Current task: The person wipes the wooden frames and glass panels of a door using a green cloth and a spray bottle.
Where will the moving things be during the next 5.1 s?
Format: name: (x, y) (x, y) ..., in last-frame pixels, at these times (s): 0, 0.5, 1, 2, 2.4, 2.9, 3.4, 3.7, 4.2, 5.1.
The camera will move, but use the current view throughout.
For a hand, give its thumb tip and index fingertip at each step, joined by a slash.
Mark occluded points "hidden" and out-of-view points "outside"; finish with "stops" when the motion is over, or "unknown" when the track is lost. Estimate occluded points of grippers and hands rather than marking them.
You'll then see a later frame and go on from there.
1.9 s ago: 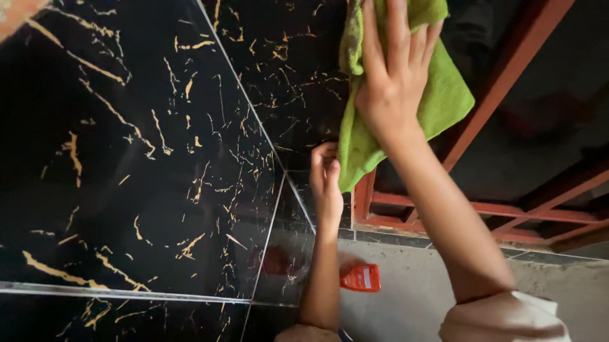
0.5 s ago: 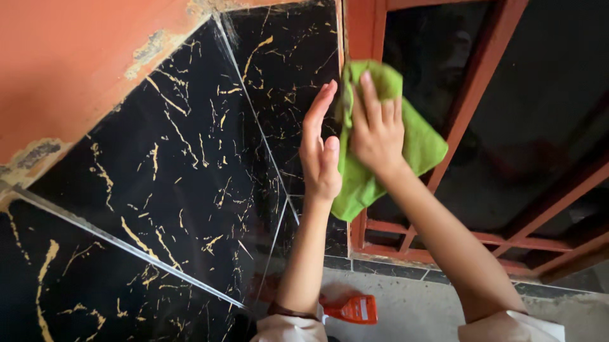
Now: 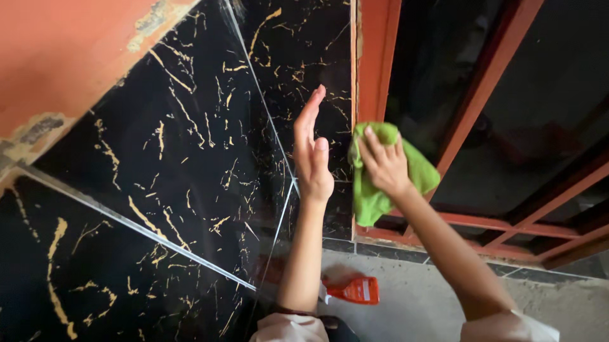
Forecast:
green cloth: (388, 171) (398, 97) (376, 169) (374, 78) (372, 132) outside (364, 151) (374, 106) outside outside
left hand: (321, 138)/(315, 95) (317, 136)/(309, 94) (328, 141)/(331, 118) (301, 119)/(301, 91) (285, 81)/(288, 51) (291, 59)/(296, 30) (284, 73)/(291, 46) (294, 63)/(304, 33) (282, 24)/outside outside
right hand: (368, 157)/(359, 137) (373, 63)/(365, 24) (365, 166)/(353, 149) (352, 94)/(349, 53) (351, 144)/(347, 118) (365, 6)/outside (349, 156)/(343, 137) (348, 118)/(347, 85) outside outside

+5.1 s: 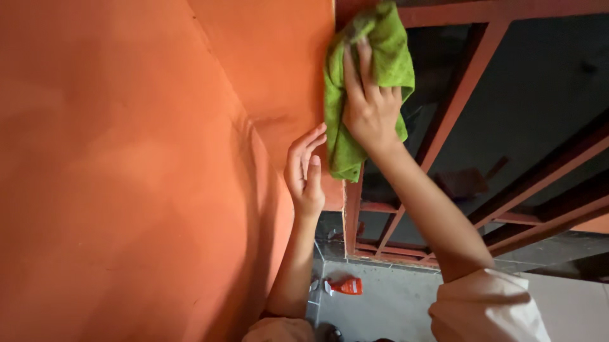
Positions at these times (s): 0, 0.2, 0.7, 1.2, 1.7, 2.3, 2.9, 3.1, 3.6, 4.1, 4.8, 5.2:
green cloth: (369, 85) (363, 128) (359, 146) (371, 41) (381, 71) (376, 21) (381, 83) (354, 135) (350, 100) outside outside outside
left hand: (315, 155)/(316, 131) (313, 156)/(314, 131) (316, 140)/(319, 117) (306, 68)/(304, 32) (302, 56)/(299, 13) (300, 63)/(298, 23) (319, 84)/(322, 45) (351, 107)/(347, 64) (333, 40)/(345, 23) outside outside outside
right hand: (358, 84)/(348, 51) (350, 129)/(345, 105) (367, 135)/(372, 126) outside (351, 68)/(344, 30) (343, 11)/outside (358, 87)/(345, 71) (357, 90)/(359, 79) (344, 103)/(361, 53) outside outside outside

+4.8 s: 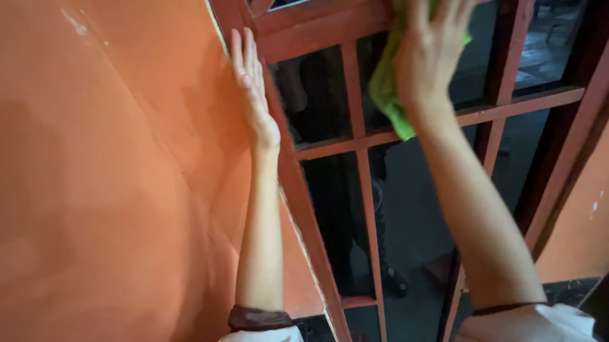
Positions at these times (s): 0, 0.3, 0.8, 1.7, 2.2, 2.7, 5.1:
green cloth: (404, 62) (361, 69) (432, 78) (434, 64) (372, 78) (438, 64) hidden
left hand: (243, 82)/(235, 37) (256, 79)/(243, 39) (283, 96)/(267, 52) (302, 95)/(287, 48) (325, 79)/(310, 27) (329, 79)/(322, 30) (369, 185)/(361, 146)
right hand: (428, 33)/outside (361, 48)/(349, 2) (447, 30)/outside (461, 15)/outside (359, 48)/(349, 2) (452, 13)/outside unknown

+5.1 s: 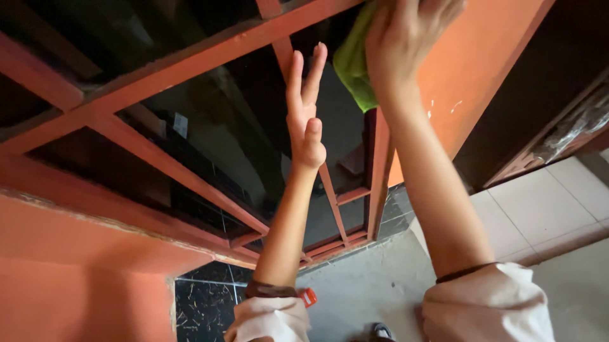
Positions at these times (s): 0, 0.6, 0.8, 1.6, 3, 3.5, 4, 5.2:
green cloth: hidden (366, 133) (366, 116) (364, 161) (361, 196) (361, 205) (364, 246) (343, 193)
left hand: (316, 123)/(300, 60) (313, 146)/(300, 94) (313, 158)/(300, 106) (311, 178)/(297, 134) (313, 209)/(301, 179) (311, 216)/(300, 186) (308, 224)/(303, 197) (317, 224)/(319, 202)

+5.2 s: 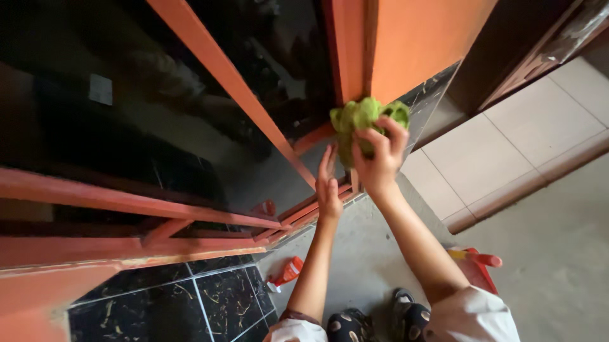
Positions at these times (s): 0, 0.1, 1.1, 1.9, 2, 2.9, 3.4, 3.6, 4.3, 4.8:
green cloth: (366, 125) (365, 119) (360, 122) (349, 125) (350, 130) (347, 162) (344, 170) (343, 171) (336, 172) (331, 185)
left hand: (331, 179)/(328, 144) (332, 175)/(329, 141) (320, 174)/(313, 138) (315, 176)/(306, 146) (314, 177)/(303, 150) (317, 184)/(309, 161) (314, 189)/(310, 167) (315, 188)/(314, 169) (313, 186)/(315, 170) (316, 185)/(316, 176)
right hand: (357, 138)/(365, 127) (354, 129)/(354, 112) (351, 117)/(356, 97) (342, 127)/(353, 112) (344, 133)/(354, 118) (343, 168)/(350, 155) (342, 175)/(350, 161) (342, 177)/(349, 161) (340, 177)/(347, 161) (341, 174)/(342, 167)

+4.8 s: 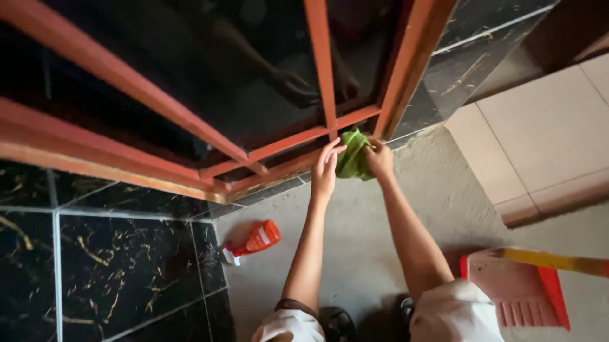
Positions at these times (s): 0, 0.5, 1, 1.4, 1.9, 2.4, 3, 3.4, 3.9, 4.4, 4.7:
green cloth: (355, 156) (346, 195) (298, 212) (294, 222) (288, 223) (297, 223) (317, 236) (332, 213) stops
red spray bottle: (258, 239) (258, 239) (258, 239) (263, 241) (270, 252) (294, 247) hidden hidden hidden hidden hidden
left hand: (335, 153)/(337, 141) (333, 194)/(325, 169) (279, 231)/(276, 231) (267, 227)/(267, 248) (292, 227)/(284, 228) (332, 231)/(320, 222) (326, 234)/(320, 224) (304, 248)/(305, 237) (290, 236)/(279, 203) (278, 169)/(273, 108) (331, 29)/outside
right hand: (370, 144)/(371, 136) (336, 168)/(340, 167) (297, 182)/(305, 184) (294, 200)/(302, 194) (294, 202)/(298, 195) (297, 220)/(296, 209) (323, 226)/(320, 221) (323, 213)/(320, 205) (343, 176)/(337, 166) (394, 87)/(381, 67) outside

